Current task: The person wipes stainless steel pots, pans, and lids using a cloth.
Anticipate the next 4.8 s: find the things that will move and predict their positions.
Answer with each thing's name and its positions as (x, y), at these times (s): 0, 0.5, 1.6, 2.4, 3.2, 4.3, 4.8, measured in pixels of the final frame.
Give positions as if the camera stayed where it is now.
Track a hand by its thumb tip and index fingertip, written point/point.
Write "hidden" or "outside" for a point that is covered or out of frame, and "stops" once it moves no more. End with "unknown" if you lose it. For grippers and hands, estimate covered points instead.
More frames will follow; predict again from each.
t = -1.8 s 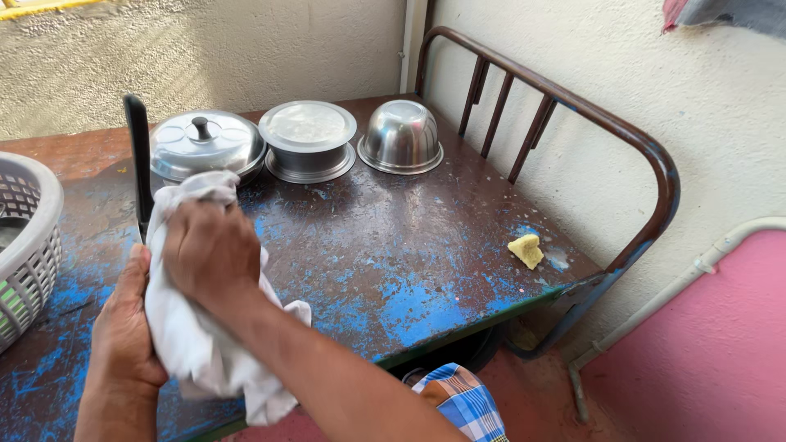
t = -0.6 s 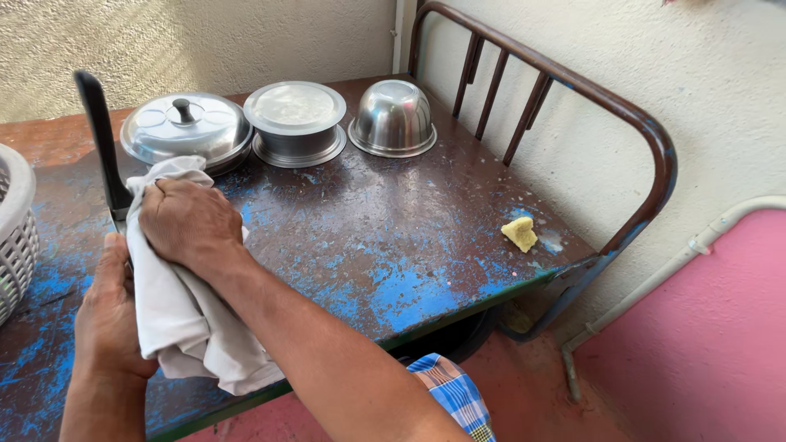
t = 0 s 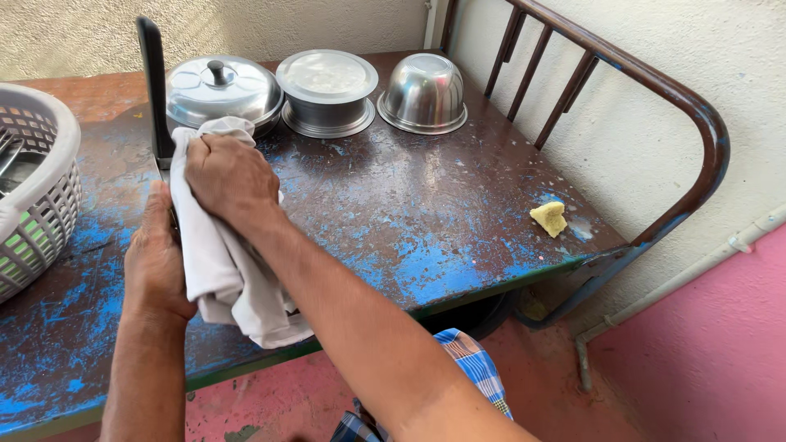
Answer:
steel saucepan with black handle: (206, 215) (209, 224) (208, 225) (220, 215) (219, 221) (227, 221) (212, 209)
white cloth: (230, 246) (231, 261) (231, 266) (240, 243) (288, 270) (243, 241) (243, 241)
left hand: (155, 189)/(196, 186) (161, 199)/(201, 190) (155, 201)/(197, 188) (162, 191)/(204, 191) (162, 200)/(198, 199) (174, 198)/(216, 205) (172, 209)/(211, 235)
right hand: (185, 132)/(192, 149) (201, 190)/(205, 181) (204, 200)/(207, 192) (195, 139)/(202, 160) (316, 186)/(304, 188) (201, 211)/(211, 188) (205, 180)/(211, 174)

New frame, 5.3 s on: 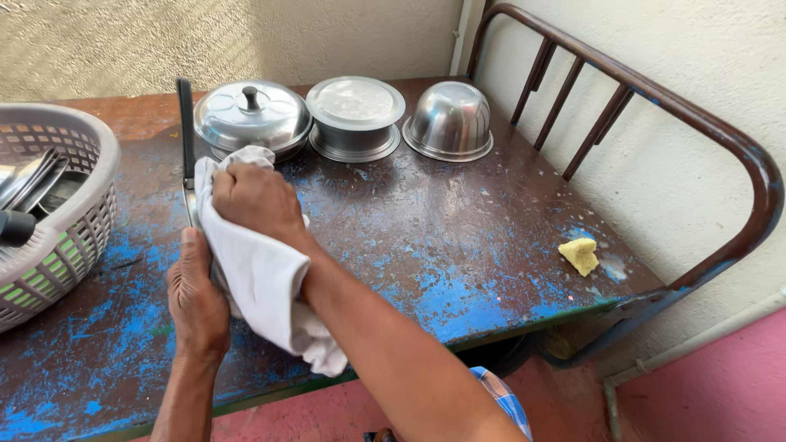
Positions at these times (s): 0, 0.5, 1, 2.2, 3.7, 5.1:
white cloth: (264, 264) (259, 270) (255, 282) (248, 292) (251, 288) (268, 283)
left hand: (188, 237)/(232, 233) (188, 230)/(229, 224) (184, 226)/(221, 228) (178, 229)/(215, 210) (181, 223)/(227, 225) (176, 233)/(219, 236)
right hand: (212, 163)/(217, 178) (219, 181)/(223, 192) (222, 272)/(222, 251) (220, 266)/(219, 252) (232, 224)/(247, 220) (264, 179)/(259, 182)

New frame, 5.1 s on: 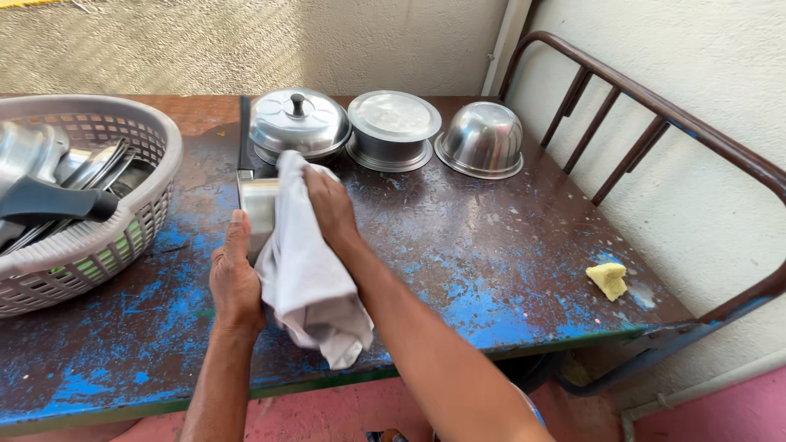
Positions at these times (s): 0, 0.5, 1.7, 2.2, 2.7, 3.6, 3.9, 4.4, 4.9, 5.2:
steel saucepan with black handle: (273, 225) (278, 230) (285, 231) (273, 221) (295, 226) (294, 220) (294, 223) (292, 212) (295, 223) (289, 225)
white cloth: (307, 270) (321, 287) (286, 273) (316, 254) (295, 268) (300, 263) (301, 266) (315, 278) (308, 259) (321, 262)
left hand: (235, 215)/(269, 221) (245, 218)/(273, 216) (232, 217)/(265, 231) (277, 236)/(297, 243) (253, 225)/(285, 232) (256, 226)/(285, 223) (258, 225)/(289, 229) (260, 213)/(283, 231) (259, 228)/(292, 237) (289, 257)/(299, 261)
right hand: (311, 171)/(306, 175) (355, 199)/(341, 204) (269, 242)/(262, 219) (294, 164)/(294, 168) (280, 244)/(276, 219) (276, 188)/(279, 185) (293, 235)/(293, 214) (298, 296)/(298, 258) (287, 175)/(291, 179) (314, 184)/(314, 183)

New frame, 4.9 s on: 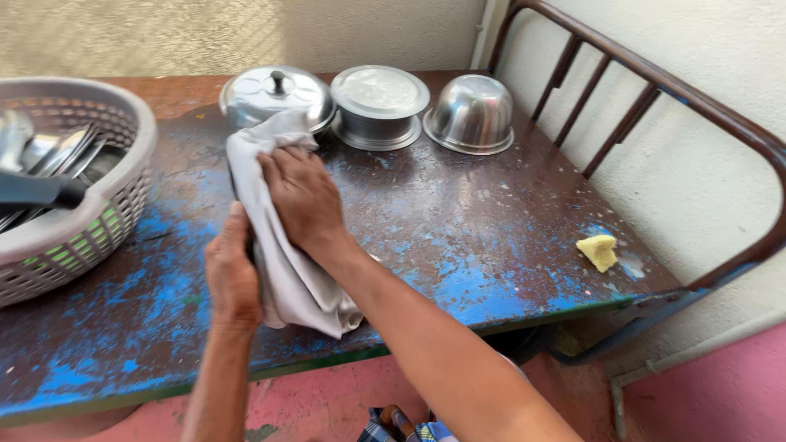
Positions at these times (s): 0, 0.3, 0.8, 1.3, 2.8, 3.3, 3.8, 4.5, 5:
steel saucepan with black handle: (273, 203) (267, 205) (270, 215) (264, 209) (262, 208) (267, 202) (256, 205) (271, 213) (265, 209)
white cloth: (289, 239) (301, 242) (284, 246) (278, 253) (278, 255) (283, 245) (269, 236) (326, 274) (319, 271)
left hand: (234, 209)/(270, 218) (267, 238)/(279, 242) (231, 231)/(272, 254) (227, 214)/(264, 211) (217, 192)/(257, 195) (218, 198)/(255, 199) (222, 202)/(254, 198) (265, 215)/(281, 214) (252, 218)/(275, 237)
right hand: (261, 153)/(267, 157) (290, 161)/(291, 161) (261, 237)/(262, 216) (265, 231)/(263, 208) (266, 240)/(266, 216) (262, 248)/(258, 215) (223, 139)/(230, 154) (374, 205)/(364, 192) (356, 200)/(347, 182)

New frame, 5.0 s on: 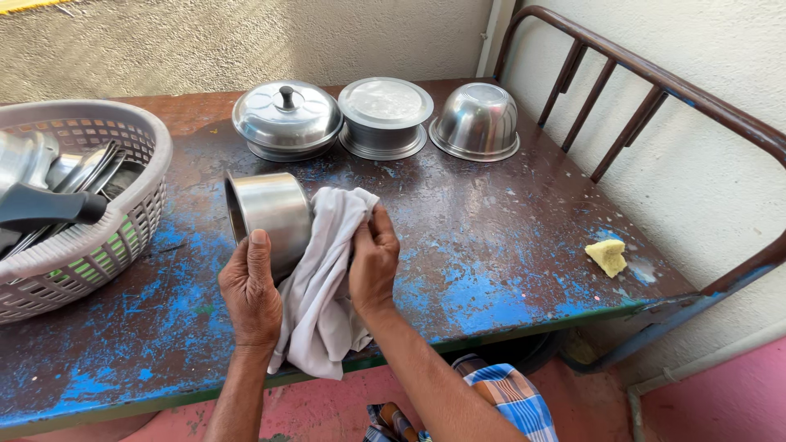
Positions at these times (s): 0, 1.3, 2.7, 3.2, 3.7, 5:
steel saucepan with black handle: (270, 223) (232, 199) (268, 242) (272, 248) (261, 249) (268, 249)
white cloth: (323, 282) (260, 242) (335, 286) (335, 232) (311, 268) (300, 248)
left hand: (258, 232)/(280, 250) (177, 191)/(222, 172) (204, 264)/(235, 229) (221, 260)/(227, 244) (214, 265)/(227, 257) (224, 272)/(232, 250)
right hand: (358, 213)/(349, 195) (204, 152)/(201, 144) (357, 213)/(353, 190) (330, 140)/(318, 132) (260, 207)/(265, 199) (251, 197)/(242, 192)

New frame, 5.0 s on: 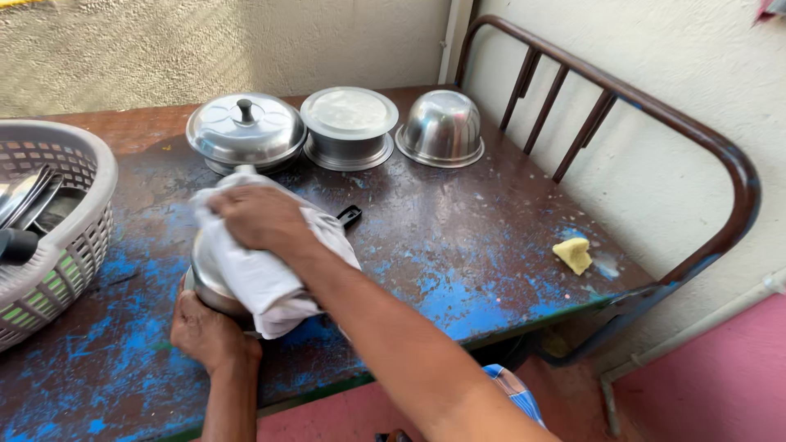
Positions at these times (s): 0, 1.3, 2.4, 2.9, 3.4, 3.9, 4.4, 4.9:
steel saucepan with black handle: (237, 264) (233, 259) (241, 255) (236, 254) (247, 265) (248, 250) (247, 257) (235, 245)
white cloth: (273, 260) (286, 267) (285, 292) (237, 300) (322, 291) (280, 305) (302, 309) (263, 287)
left hand: (189, 292)/(197, 267) (180, 286)/(194, 266) (194, 287)/(199, 269) (181, 286)/(180, 267) (174, 289)/(203, 263) (199, 291)/(236, 272) (206, 298)/(228, 280) (213, 296)/(230, 279)
right hand: (214, 210)/(205, 205) (264, 187)/(269, 196) (279, 253)/(298, 235) (161, 259)/(167, 249) (355, 210)/(348, 212) (243, 331)/(236, 312) (318, 242)/(322, 237) (248, 307)/(238, 286)

